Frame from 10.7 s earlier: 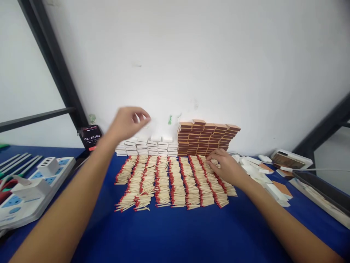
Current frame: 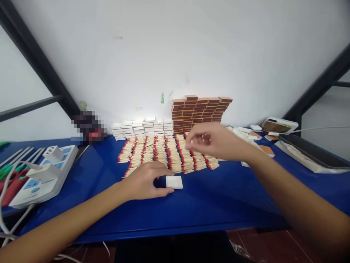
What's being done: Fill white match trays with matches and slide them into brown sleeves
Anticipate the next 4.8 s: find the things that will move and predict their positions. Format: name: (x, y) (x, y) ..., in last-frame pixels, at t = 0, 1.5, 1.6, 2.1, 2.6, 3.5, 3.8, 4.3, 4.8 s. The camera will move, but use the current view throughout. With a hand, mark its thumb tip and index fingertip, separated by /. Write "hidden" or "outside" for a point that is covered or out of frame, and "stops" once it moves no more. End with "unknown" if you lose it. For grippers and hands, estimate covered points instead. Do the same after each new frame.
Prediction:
red-tipped match: hidden hidden hidden hidden (178, 175) (169, 183) (170, 186) hidden hidden
left hand: (173, 192)/(176, 178) (168, 194)/(166, 182) (168, 194)/(165, 182) (167, 191)/(166, 181) (166, 191)/(164, 181) (166, 189)/(164, 180) (166, 189)/(165, 178) (166, 193)/(165, 182) (166, 192)/(165, 181)
right hand: (186, 150)/(184, 146) (180, 173)/(184, 175) (180, 173)/(184, 175) (175, 181)/(177, 182) (181, 175)/(185, 178) (173, 180)/(177, 182) (180, 170)/(182, 172) (183, 173)/(183, 175) (179, 172)/(181, 174)

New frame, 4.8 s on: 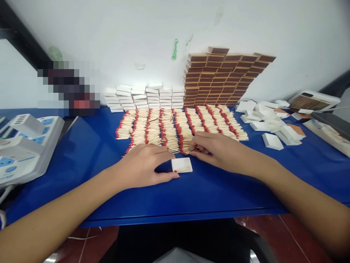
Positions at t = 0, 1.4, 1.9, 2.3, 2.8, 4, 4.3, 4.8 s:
red-tipped match: hidden hidden hidden hidden (193, 157) (191, 152) (181, 160) (182, 166)
left hand: (177, 174)/(175, 161) (180, 170)/(173, 160) (183, 173)/(173, 163) (174, 166)/(174, 154) (176, 176)/(175, 167) (176, 171)/(173, 162) (176, 170)/(174, 160) (176, 174)/(172, 164)
right hand: (193, 151)/(194, 154) (185, 164)/(188, 165) (186, 164)/(189, 166) (203, 149)/(205, 151) (194, 155)/(196, 156) (189, 152)/(192, 154) (188, 157)/(187, 159) (191, 151)/(191, 153)

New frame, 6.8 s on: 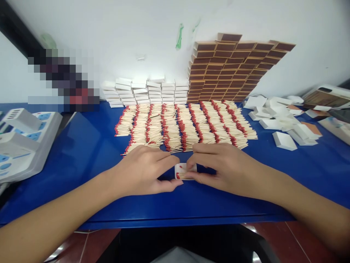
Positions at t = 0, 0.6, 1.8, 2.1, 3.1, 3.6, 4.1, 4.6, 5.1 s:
red-tipped match: hidden hidden hidden hidden (189, 153) (190, 154) (190, 152) (183, 162) (182, 160)
right hand: (189, 172)/(189, 172) (189, 173)/(190, 174) (197, 149)/(194, 151) (196, 149)/(196, 152) (194, 151)/(195, 152) (195, 153)/(196, 153) (196, 150)/(199, 152) (191, 161)/(191, 160) (190, 162)/(191, 163)

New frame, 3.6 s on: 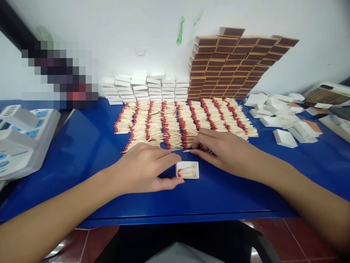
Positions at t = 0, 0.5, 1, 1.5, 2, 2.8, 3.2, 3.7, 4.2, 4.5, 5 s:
white match tray: (188, 170) (185, 167) (184, 162) (184, 164) (185, 165) (185, 166) (184, 163) stops
red-tipped match: (190, 151) (190, 150) (183, 159) (182, 157) (183, 159) hidden hidden hidden hidden hidden hidden
red-tipped match: hidden hidden hidden hidden hidden hidden (193, 146) (183, 159) hidden hidden hidden
red-tipped match: hidden hidden hidden hidden hidden hidden hidden hidden (192, 149) (191, 150) (184, 155)
left hand: (181, 177)/(177, 163) (181, 175)/(175, 161) (179, 170)/(173, 160) (181, 172)/(173, 162) (180, 174)/(174, 162) (181, 175)/(175, 162) (180, 172)/(174, 160) (180, 171)/(172, 160) (180, 172)/(173, 160) (181, 172)/(173, 161) (179, 170)/(171, 159)
right hand: (195, 150)/(196, 151) (197, 148)/(199, 149) (191, 158)/(191, 158) (191, 159)/(191, 161) (197, 147)/(194, 148) (197, 147)/(196, 149) (197, 146)/(197, 149) (196, 149)/(193, 150) (196, 146)/(194, 148) (195, 148)/(196, 150) (192, 153)/(192, 155)

